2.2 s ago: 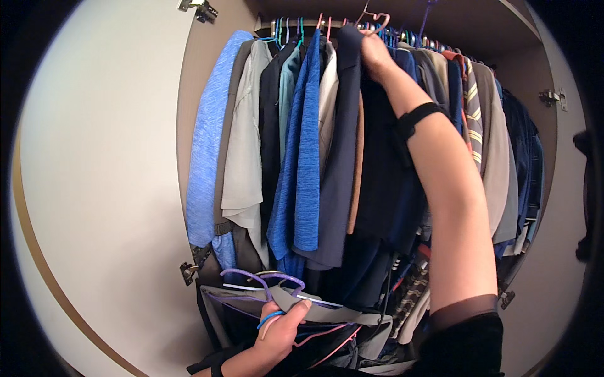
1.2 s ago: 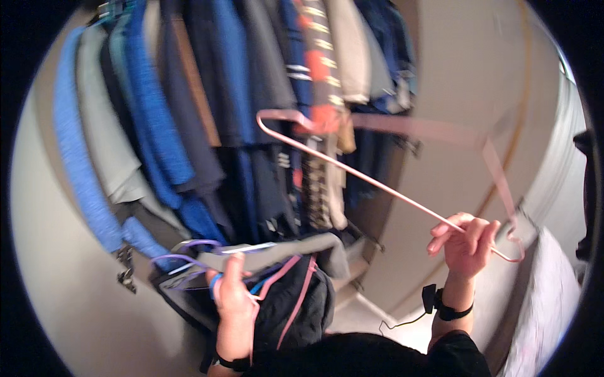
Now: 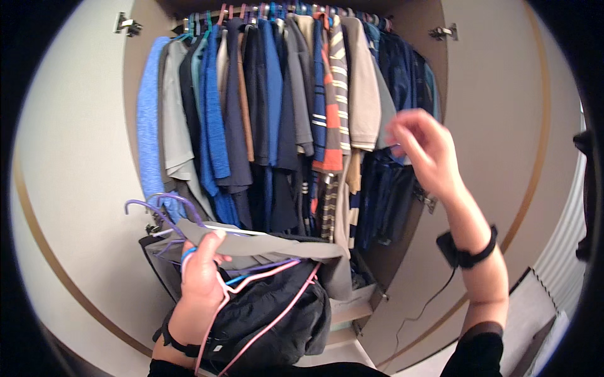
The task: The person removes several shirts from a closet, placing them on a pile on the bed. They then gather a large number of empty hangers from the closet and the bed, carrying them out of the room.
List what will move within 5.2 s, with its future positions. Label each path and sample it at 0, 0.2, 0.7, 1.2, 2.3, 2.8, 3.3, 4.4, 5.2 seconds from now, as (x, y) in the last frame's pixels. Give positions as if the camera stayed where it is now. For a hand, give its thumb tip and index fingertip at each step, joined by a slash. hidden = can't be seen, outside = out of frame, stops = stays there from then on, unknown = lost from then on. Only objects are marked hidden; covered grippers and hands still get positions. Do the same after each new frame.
purple wire hanger: outside outside outside (290, 0) (388, 146) outside hidden hidden hidden
gray shirt on hanger: (260, 250) (254, 255) (243, 246) (251, 241) (261, 257) (273, 289) (295, 311) (230, 284) (221, 275)
bunch of black pants on hangers: (269, 319) (262, 313) (256, 293) (251, 283) (264, 297) (280, 346) (300, 370) (263, 321) (270, 294)
left hand: (217, 233)/(213, 230) (224, 238)/(220, 236) (230, 236)/(229, 235) (241, 228)/(242, 230) (250, 248)/(246, 244) (242, 279)/(237, 275) (255, 301)/(248, 295) (256, 279)/(260, 280) (251, 266)/(253, 267)
right hand: (397, 131)/(392, 127) (320, 36)/(324, 27) (247, 44)/(250, 52) (282, 33)/(294, 30) (413, 170)/(391, 192) outside unknown

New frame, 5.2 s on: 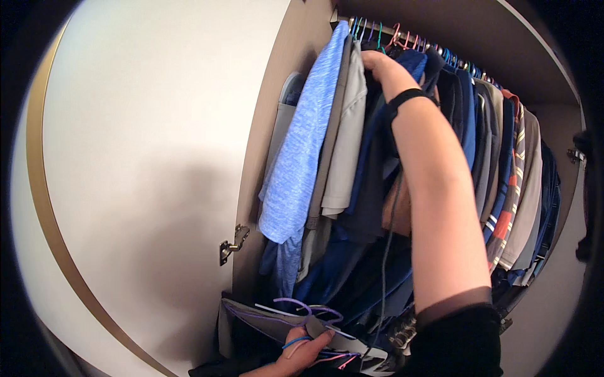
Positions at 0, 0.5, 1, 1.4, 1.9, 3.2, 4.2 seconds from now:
gray shirt on hanger: (288, 325) (290, 332) (292, 332) (299, 348) (332, 326) (320, 366) (312, 375)
bunch of black pants on hangers: (335, 364) (327, 365) (310, 374) outside outside outside outside
left hand: (328, 331)/(327, 331) (322, 331)/(322, 331) (325, 336)/(325, 334) (332, 360)/(333, 354) outside/(300, 376) outside outside
right hand: (328, 56)/(332, 67) (404, 78)/(406, 81) (346, 242)/(346, 208) (363, 376)/(359, 364) (397, 356)/(397, 347) outside outside

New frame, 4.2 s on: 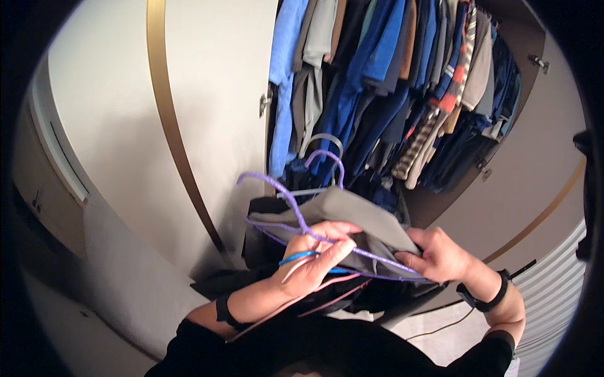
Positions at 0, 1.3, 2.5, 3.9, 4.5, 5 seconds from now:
gray shirt on hanger: (349, 226) (343, 25) (316, 173) stops
bunch of black pants on hangers: (330, 297) (324, 255) (349, 191) hidden hidden hidden
left hand: (350, 245)/(354, 241) (334, 210)/(341, 213) (345, 164)/(345, 167) unknown
right hand: (402, 258)/(406, 250) outside outside outside outside unknown

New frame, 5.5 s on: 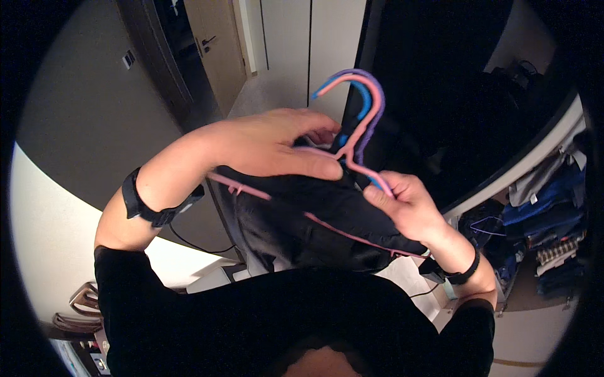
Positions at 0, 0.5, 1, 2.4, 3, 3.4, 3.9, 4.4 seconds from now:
bunch of black pants on hangers: (311, 221) (346, 154) (350, 139) (345, 131) (340, 132) (348, 126) (369, 120) (367, 119)
dark glass wardrobe door: (415, 80) (415, 80) (415, 80) (357, 28) outside outside stops
dark glass wardrobe door: (519, 85) (519, 85) (519, 85) (519, 85) (519, 85) (519, 85) (505, 104) (520, 110)
left hand: (328, 188)/(340, 133) (292, 101)/(296, 81) (349, 76)/(350, 70) (307, 76)/(303, 70) (267, 51)/(255, 40) (365, 35)/(360, 11) (466, 77)/(465, 65) (481, 128)/(492, 116)
right hand: (365, 194)/(372, 205) (402, 163)/(397, 172) (392, 158)/(387, 168) (366, 144)/(364, 166) (367, 141)/(363, 162) (367, 146)/(366, 163) (356, 145)/(356, 169) (340, 133)/(328, 147)

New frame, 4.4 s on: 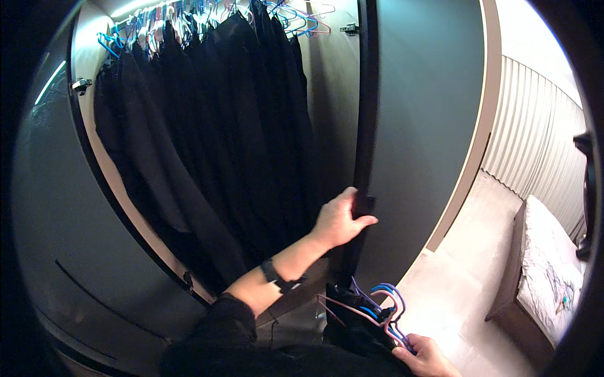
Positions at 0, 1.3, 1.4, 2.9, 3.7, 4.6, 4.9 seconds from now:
bunch of black pants on hangers: (359, 325) (352, 281) (351, 275) (345, 254) (349, 246) (355, 243) (352, 176)
dark glass wardrobe door: (363, 160) (411, 100) stops
bunch of empty pink and blue hangers: (311, 19) (311, 19) (310, 24) (320, 34) (320, 25) (289, 88) (266, 93)
left hand: (373, 218)/(361, 197) (310, 46)/(299, 44) (315, 34)/(301, 30) (323, 14)/(321, 16) (324, 16)/(326, 17) (293, 112)/(292, 121) (280, 116)/(280, 125)
right hand: (396, 347)/(402, 353) (387, 258)/(396, 265) (384, 250)/(394, 257) (374, 216)/(382, 225) (375, 223)/(381, 230) (370, 199)/(375, 211) (355, 97)/(364, 112)

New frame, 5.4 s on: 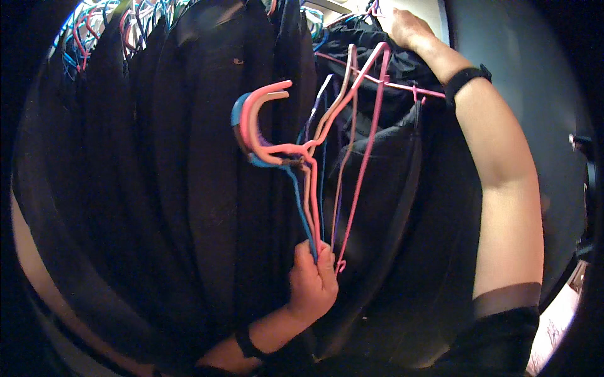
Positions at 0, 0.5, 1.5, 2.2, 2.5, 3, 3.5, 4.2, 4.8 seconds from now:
bunch of black pants on hangers: (387, 160) (387, 159) (393, 153) (381, 140) (391, 152) stops
bunch of empty pink and blue hangers: (330, 156) (349, 203) (354, 212) (354, 216) (350, 219) (357, 228) (347, 235) stops
bunch of blue and white hangers: (317, 28) (317, 28) (317, 28) (317, 28) (317, 28) (358, 49) (342, 37) (362, 30) (362, 36)
left hand: (325, 246)/(324, 245) (330, 287)/(322, 283) (341, 288)/(336, 286) (338, 288)/(332, 288) (338, 293)/(336, 292) (339, 299)/(338, 298) (331, 300)/(330, 298) (328, 291)/(327, 291) (332, 295)/(331, 296)
right hand: (384, 22)/(389, 19) (380, 24)/(382, 24) (392, 53)/(399, 58) (401, 41)/(405, 39) (352, 30)/(360, 25) (369, 31)/(373, 29) (327, 24)/(339, 34) (371, 21)/(369, 23) (369, 47)/(372, 47)

